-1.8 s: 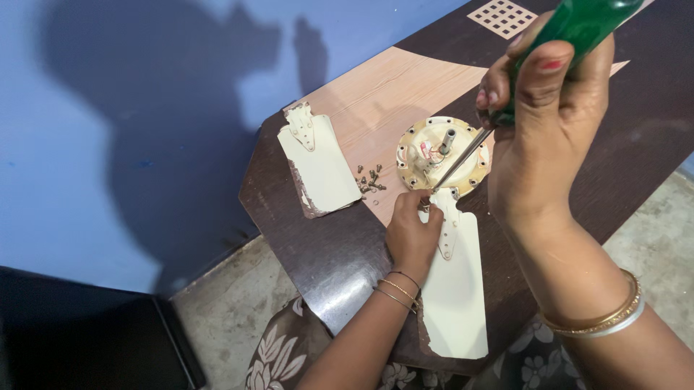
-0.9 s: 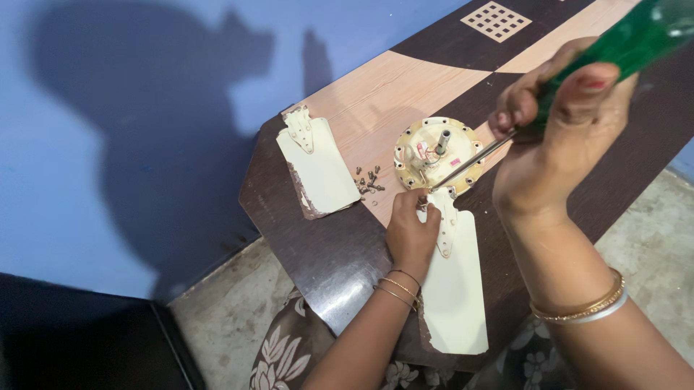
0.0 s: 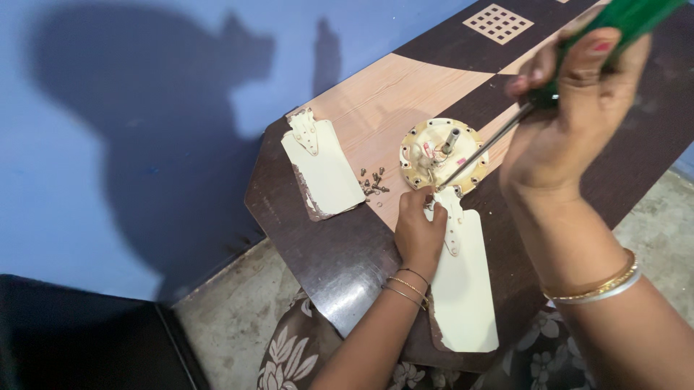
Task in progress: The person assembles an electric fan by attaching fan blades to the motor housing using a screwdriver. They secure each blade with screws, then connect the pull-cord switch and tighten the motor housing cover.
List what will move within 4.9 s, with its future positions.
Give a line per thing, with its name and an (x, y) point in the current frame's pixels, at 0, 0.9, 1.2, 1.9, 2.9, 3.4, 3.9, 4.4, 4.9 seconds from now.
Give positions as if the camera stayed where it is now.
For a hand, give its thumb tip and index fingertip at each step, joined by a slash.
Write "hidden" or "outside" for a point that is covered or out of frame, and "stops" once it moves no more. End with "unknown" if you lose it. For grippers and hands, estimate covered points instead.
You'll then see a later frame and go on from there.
green-handled screwdriver: (551, 87) (548, 104) (546, 102) (624, 150) (628, 158) (616, 148) (567, 99) (550, 98) (538, 85)
cream fan blade: (461, 273) (473, 275) (471, 275) (453, 262) (459, 251) (453, 262) (457, 271) (454, 274) (452, 279)
left hand: (439, 205)/(430, 191) (445, 203)/(435, 188) (446, 203)/(436, 189) (431, 203)/(434, 192) (363, 188)/(358, 186) (420, 200)/(404, 200) (441, 211)/(426, 196) (443, 212)/(430, 193) (445, 212)/(432, 193)
right hand: (600, 54)/(570, 51) (595, 86)/(562, 81) (593, 88)/(559, 77) (683, 140)/(632, 132) (676, 157)/(626, 148) (667, 149)/(619, 135) (618, 79)/(579, 72) (608, 77)/(571, 72) (595, 45)/(555, 53)

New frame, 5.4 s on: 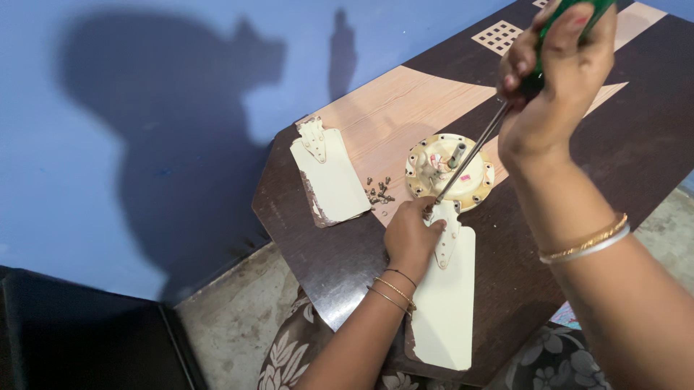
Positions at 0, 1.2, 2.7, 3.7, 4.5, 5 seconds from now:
green-handled screwdriver: (525, 87) (506, 110) (490, 104) (483, 111) (483, 115) (600, 148)
cream fan blade: (445, 288) (464, 284) (457, 286) (453, 284) (451, 285) (459, 278)
right hand: (581, 30)/(545, 46) (466, 108)/(513, 71) (497, 98)/(484, 74) (484, 83)/(498, 45) (501, 88)/(486, 53) (580, 167)/(608, 159)

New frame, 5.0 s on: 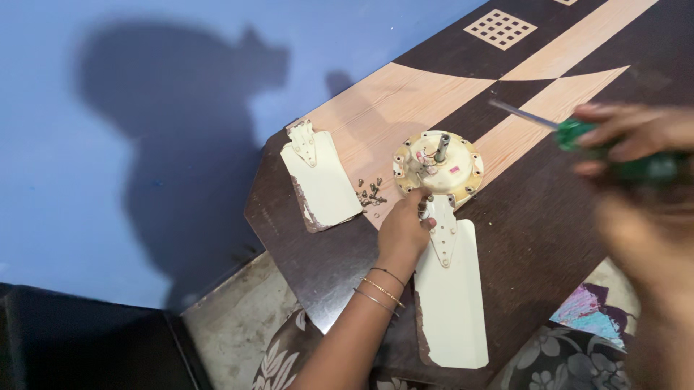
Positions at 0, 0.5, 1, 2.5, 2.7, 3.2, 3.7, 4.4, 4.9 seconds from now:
green-handled screwdriver: (591, 141) (488, 171) (485, 177) stops
left hand: (432, 221)/(426, 192) (431, 203)/(425, 194) (434, 201)/(424, 197) (433, 201)/(419, 198) (429, 204)/(422, 195) (432, 205)/(423, 195) stops
right hand: (572, 161)/(600, 153) (489, 221)/(484, 218) (461, 213)/(460, 203) (436, 213)/(445, 202) (436, 214)/(443, 203) (437, 214)/(442, 203) (437, 212)/(443, 200) (437, 212)/(447, 208) (436, 213)/(445, 209)

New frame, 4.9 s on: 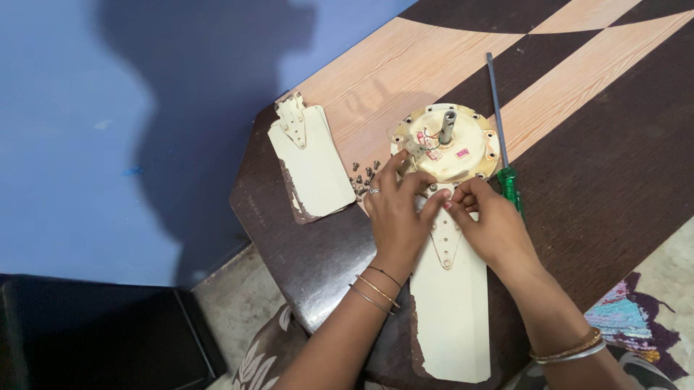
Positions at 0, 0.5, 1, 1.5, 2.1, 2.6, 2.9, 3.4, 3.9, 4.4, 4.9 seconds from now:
small metal screw: (433, 187) (432, 185) (433, 185) (433, 185) (430, 186) (410, 183) (405, 181) hidden hidden hidden hidden
left hand: (446, 195)/(431, 184) (440, 192)/(422, 188) (439, 193)/(429, 186) (438, 196)/(430, 186) (435, 200)/(423, 190) (408, 190)/(406, 179) (411, 188)/(402, 170) (396, 197)/(391, 184) (426, 194)/(427, 185) (400, 185)/(400, 180) (355, 184)/(356, 177)

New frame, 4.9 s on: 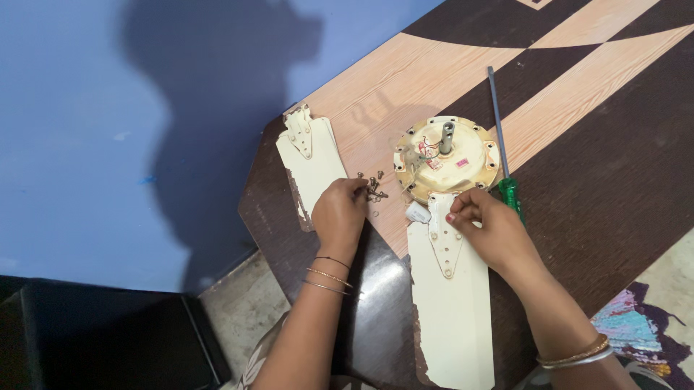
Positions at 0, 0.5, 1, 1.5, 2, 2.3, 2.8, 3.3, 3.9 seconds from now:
cream fan blade: (450, 296) (439, 280) (364, 219) (314, 168) (301, 174) stops
white cylindrical capacitor: (419, 213) (419, 213) (419, 213) (419, 213) (419, 213) (419, 213) hidden hidden (415, 227)
grey plastic wire connector with ring: (413, 159) (413, 159) (413, 159) (413, 159) (413, 159) (413, 159) (419, 157) (421, 158) (433, 163)
left hand: (362, 191)/(363, 184) (430, 230)/(428, 232) (340, 173)/(345, 178) (306, 183)/(294, 172) (349, 186)/(338, 158) (425, 176)/(406, 155) (406, 166)/(411, 173) (409, 166)/(419, 175) (425, 184)/(415, 181)
right hand: (450, 221)/(459, 216) (448, 202)/(453, 194) (410, 251)/(405, 233) (351, 189)/(349, 181) (389, 201)/(384, 185) (438, 186)/(442, 162) (430, 182)/(429, 160) (429, 180)/(428, 159) (444, 170)/(429, 165)

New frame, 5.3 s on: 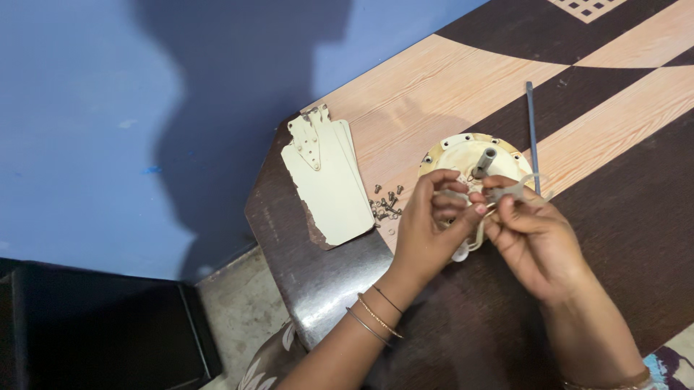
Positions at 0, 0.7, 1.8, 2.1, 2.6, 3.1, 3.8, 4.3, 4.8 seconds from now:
white cylindrical capacitor: (461, 250) (472, 252) (477, 259) (510, 259) (503, 263) (486, 251) (482, 243) (502, 238) (473, 279)
grey plastic wire connector with ring: (507, 194) (505, 193) (504, 200) (525, 199) (516, 197) (489, 193) (451, 181) (438, 176) (436, 174)
left hand: (485, 212)/(458, 174) (481, 211)/(479, 173) (463, 198)/(462, 188) (445, 191)/(450, 184) (474, 213)/(476, 198) (481, 214)/(465, 188) (452, 191)/(460, 187) (430, 186)/(450, 197) (417, 176)/(451, 190)
right hand: (505, 196)/(485, 183) (509, 195)/(489, 179) (502, 208)/(498, 191) (524, 206)/(520, 192) (520, 200)/(506, 189) (503, 206)/(503, 180) (474, 205)/(474, 192) (519, 186)/(518, 182) (484, 209)/(473, 209)

